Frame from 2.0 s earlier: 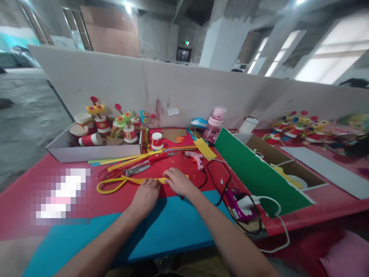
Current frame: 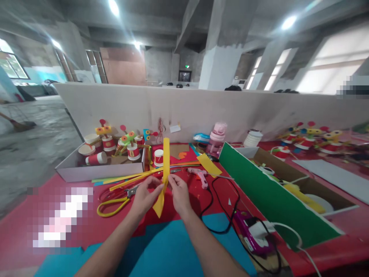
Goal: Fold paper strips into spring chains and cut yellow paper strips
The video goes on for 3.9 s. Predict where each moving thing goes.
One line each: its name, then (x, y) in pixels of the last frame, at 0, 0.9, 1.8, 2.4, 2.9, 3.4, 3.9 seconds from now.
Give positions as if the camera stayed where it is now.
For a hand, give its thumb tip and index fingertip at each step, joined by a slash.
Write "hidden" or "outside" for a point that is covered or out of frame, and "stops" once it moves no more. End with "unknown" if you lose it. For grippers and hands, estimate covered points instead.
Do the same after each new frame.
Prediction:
wide yellow paper strip: (165, 175) (132, 180) (147, 192) (145, 191) (146, 189) (138, 187) (139, 190)
left hand: (162, 185)/(161, 184) (146, 178)/(145, 184) (154, 193)/(148, 196) (154, 193)/(150, 199) (154, 189)/(150, 198) (146, 185)/(142, 191) (143, 184)/(138, 189)
right hand: (168, 176)/(164, 176) (159, 192)/(152, 186) (153, 191)/(148, 198) (148, 197)/(147, 206) (149, 195)/(148, 206) (147, 201)/(146, 215) (154, 192)/(150, 182)

